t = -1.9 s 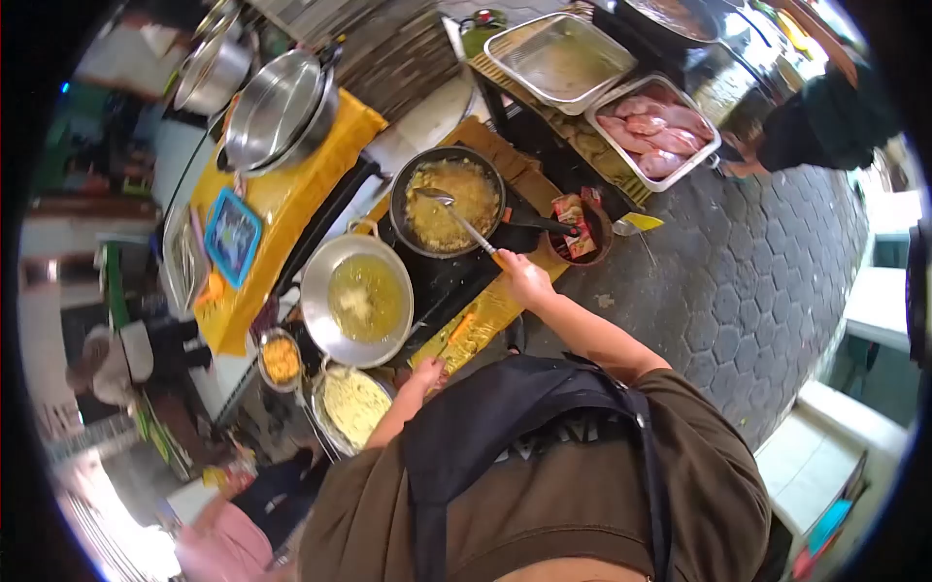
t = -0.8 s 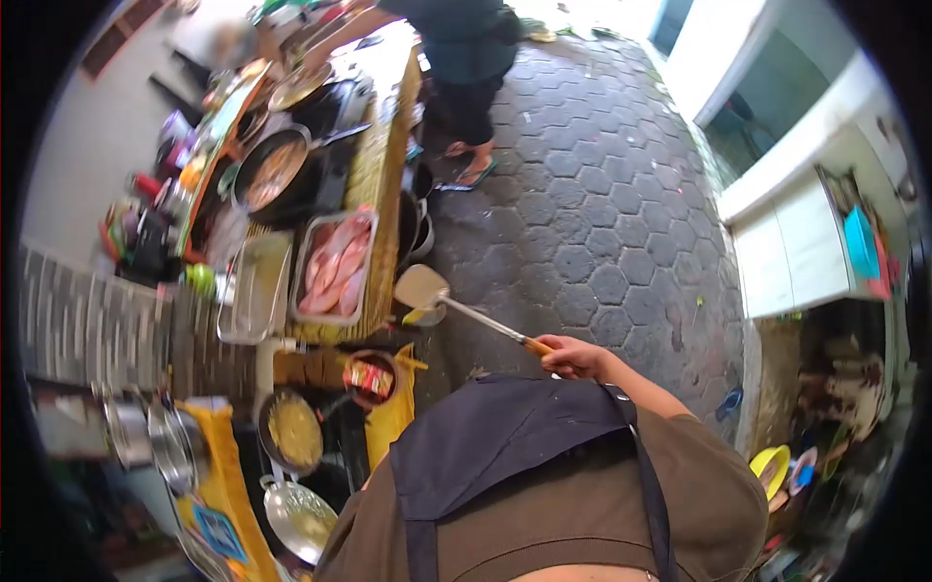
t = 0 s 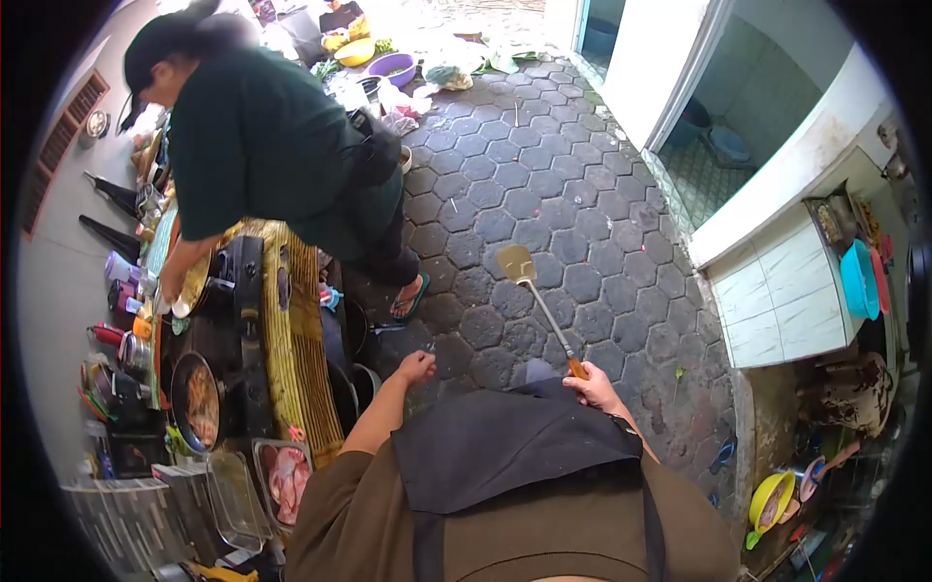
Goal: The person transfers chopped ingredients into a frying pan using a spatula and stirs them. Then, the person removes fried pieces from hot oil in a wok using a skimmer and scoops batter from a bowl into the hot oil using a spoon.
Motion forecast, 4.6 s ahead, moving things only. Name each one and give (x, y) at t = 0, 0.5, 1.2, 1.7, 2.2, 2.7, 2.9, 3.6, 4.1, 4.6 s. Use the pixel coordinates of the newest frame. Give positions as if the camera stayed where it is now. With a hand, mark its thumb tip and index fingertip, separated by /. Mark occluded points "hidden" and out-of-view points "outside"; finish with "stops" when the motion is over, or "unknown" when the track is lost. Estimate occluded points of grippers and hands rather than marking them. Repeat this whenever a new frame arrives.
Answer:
metal spatula with wooden handle: (543, 307) (524, 125) (445, 88) (369, 71) (330, 88) (316, 106) (318, 92) (321, 86) (328, 92) (331, 92)
small round white container: hidden hidden (328, 132) (328, 132) (328, 132) (328, 132) (328, 132) (328, 132) (329, 133) (318, 154)
left hand: (435, 358)/(434, 367) (434, 321)/(429, 327) unknown
right hand: (567, 381)/(574, 375) (563, 167)/(569, 168) (478, 94)/(484, 94) (395, 67)/(398, 67) (347, 82)/(348, 84) (327, 97)/(330, 100) (332, 81)/(334, 82) (332, 73)/(333, 74) (340, 74)/(340, 76) (345, 72)/(344, 74)

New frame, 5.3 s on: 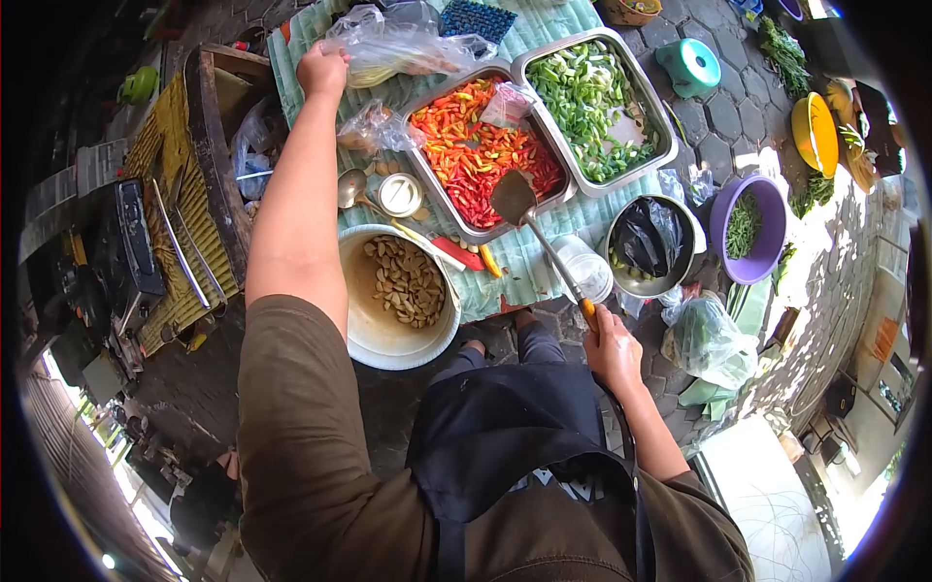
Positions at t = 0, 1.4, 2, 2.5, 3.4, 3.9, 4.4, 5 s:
metal spatula with wooden handle: (548, 247) (543, 263) (486, 235) (507, 262) (299, 413) (198, 449) (158, 430) (127, 413)
large clear plastic bag: (400, 47) (391, 75) (391, 75) (391, 75) (391, 75) (391, 75) hidden hidden
scoop of chopped red chilies: hidden hidden (488, 156) (512, 156) (293, 266) (200, 363) (167, 372) (125, 344)
left hand: (335, 50)/(343, 45) (429, 401)/(432, 383) (401, 420)/(401, 407) (393, 437)/(392, 424) (425, 476)/(428, 471) (318, 486)/(322, 482) (305, 486)/(311, 484) (263, 483)/(266, 481)
right hand: (595, 335)/(601, 309) (570, 346)/(579, 324) (502, 299)/(513, 282) (523, 338)/(535, 320) (379, 458)/(367, 437) (227, 462)/(219, 451) (170, 432)/(164, 423) (137, 417)/(135, 411)

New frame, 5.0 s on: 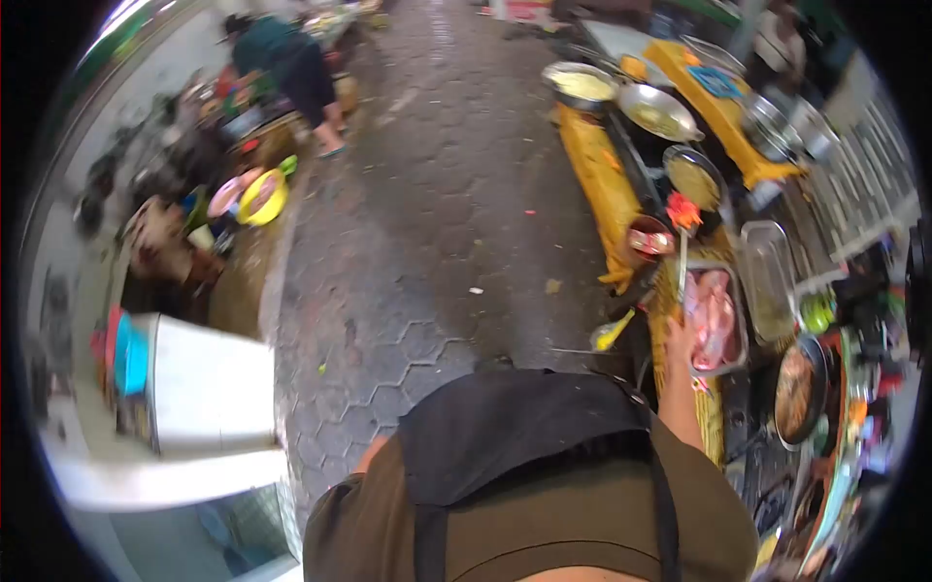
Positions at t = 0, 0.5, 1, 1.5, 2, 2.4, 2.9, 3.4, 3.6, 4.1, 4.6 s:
metal spatula with wooden handle: (683, 265) (703, 189) (700, 181) (689, 161) (678, 158) (680, 148) (681, 142) (704, 146) (708, 146) (698, 139) (680, 160)
scoop of chopped red chilies: (683, 212) (703, 198) (690, 203) (690, 203) hidden hidden hidden hidden hidden hidden hidden
left hand: (390, 427)/(393, 429) (474, 214)/(475, 213) (471, 173)/(470, 175) (505, 106)/(505, 108) (513, 119)/(513, 121) (513, 112)/(512, 115) (535, 117)/(533, 119) (538, 113)/(537, 116) (535, 116)/(535, 119) (472, 25)/(468, 25) (544, 117)/(543, 120)
right hand: (671, 317)/(675, 308) (696, 217)/(701, 222) (695, 204)/(699, 208) (675, 171)/(685, 177) (668, 166)/(671, 172) (669, 153)/(670, 155) (674, 158)/(683, 158) (698, 157)/(703, 159) (704, 156)/(707, 157) (704, 148)/(703, 149) (667, 171)/(677, 171)

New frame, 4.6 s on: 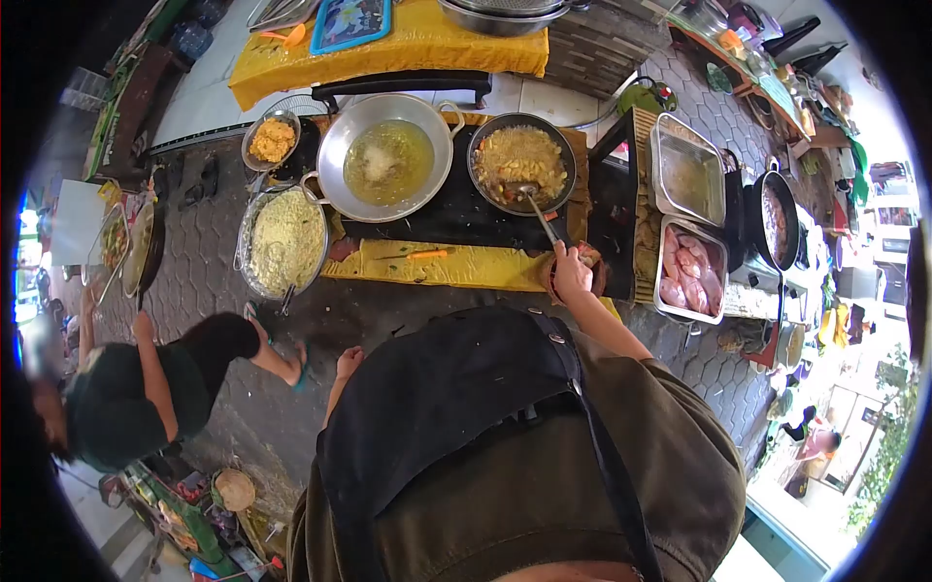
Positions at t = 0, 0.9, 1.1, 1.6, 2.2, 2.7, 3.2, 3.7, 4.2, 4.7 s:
metal spatula with wooden handle: (542, 220) (549, 176) (558, 203) (523, 210) (539, 163) (573, 179) (548, 188) (570, 214) (540, 203) (513, 207)
left hand: (363, 350)/(362, 346) (373, 359)/(369, 360) (373, 354)/(370, 352) (368, 357)/(366, 352) (373, 377)/(370, 373) unknown
right hand: (564, 267)/(563, 243) (575, 223)/(579, 205) (591, 242)/(590, 221) (549, 254)/(550, 230) (555, 201)/(559, 183) (593, 220)/(595, 200) (572, 239)/(575, 220) (589, 250)/(587, 245) (550, 235)/(552, 229) (547, 256)/(549, 231)

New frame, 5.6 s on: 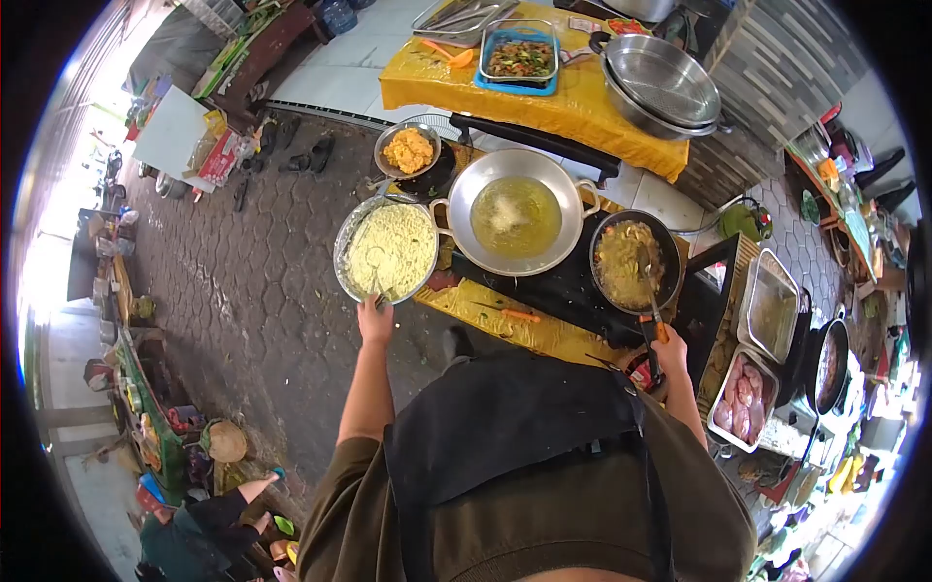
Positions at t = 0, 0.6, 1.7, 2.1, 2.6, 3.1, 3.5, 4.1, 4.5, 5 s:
metal spatula with wooden handle: (651, 295) (610, 283) (629, 285) (629, 283) (619, 278) (612, 267) (610, 275) (610, 271) (611, 276) (609, 298)
round mesh skimmer with wire handle: (406, 151) (385, 138) (354, 80) outside outside outside outside outside outside (434, 9)
batch of golden fried fritters: (408, 150) (393, 141) (369, 87) outside (448, 14) (458, 23) stops
left hand: (392, 305)/(375, 294) (377, 211)/(379, 219) (341, 164)/(343, 173) (376, 55)/(376, 61) (410, 44)/(407, 47) (412, 56)/(412, 56) (411, 59)/(411, 59) (399, 49)/(399, 48) (397, 57)/(395, 56) (384, 112)/(387, 120)
right hand: (658, 343)/(668, 324) (592, 336)/(611, 324) (600, 335)/(620, 327) (599, 334)/(620, 324) (580, 334)/(603, 325) (577, 321)/(599, 314) (574, 326)/(597, 319) (570, 323)/(592, 318) (570, 321)/(594, 316) (600, 357)/(613, 341)

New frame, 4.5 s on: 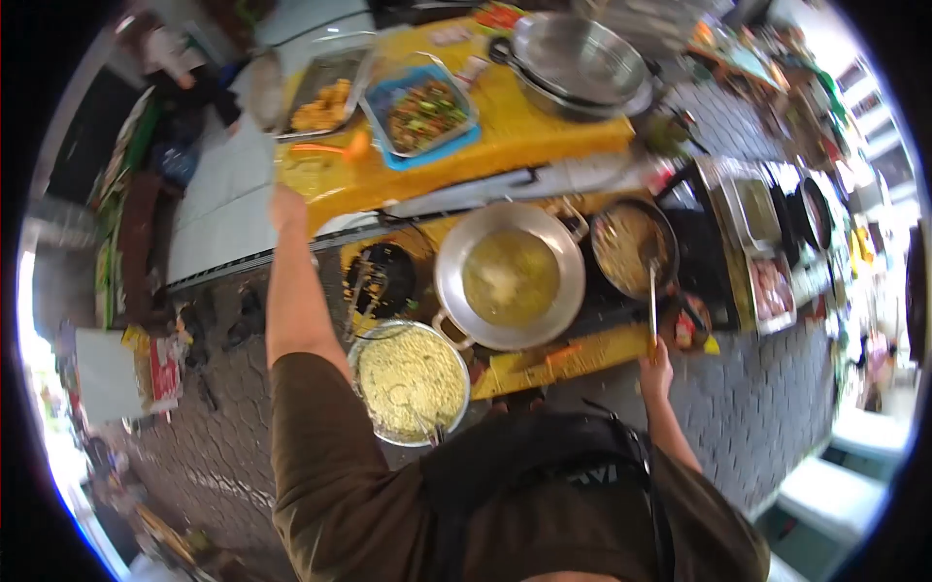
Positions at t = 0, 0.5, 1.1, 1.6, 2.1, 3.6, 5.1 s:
metal spatula with wooden handle: (652, 294) (658, 312) (686, 260) (704, 280) (698, 296) (552, 321) (618, 298)
round mesh skimmer with wire handle: (265, 90) (335, 121) (631, 258) (646, 281) (567, 315) (486, 391) (505, 309)
single pale fritter: (499, 282) (499, 282) (499, 282) hidden hidden (504, 283) (531, 271)
left hand: (288, 190)/(283, 190) (365, 301)/(372, 306) (620, 397)/(615, 405) (631, 411)/(619, 416) (597, 435)/(597, 440) (569, 489)/(574, 489) (532, 390)/(538, 397)
right hand: (644, 354)/(659, 336) (681, 364)/(681, 343) (702, 302)/(702, 282) (728, 314)/(725, 298) (715, 350)/(717, 329) (580, 350)/(582, 349) (653, 339)/(652, 319)

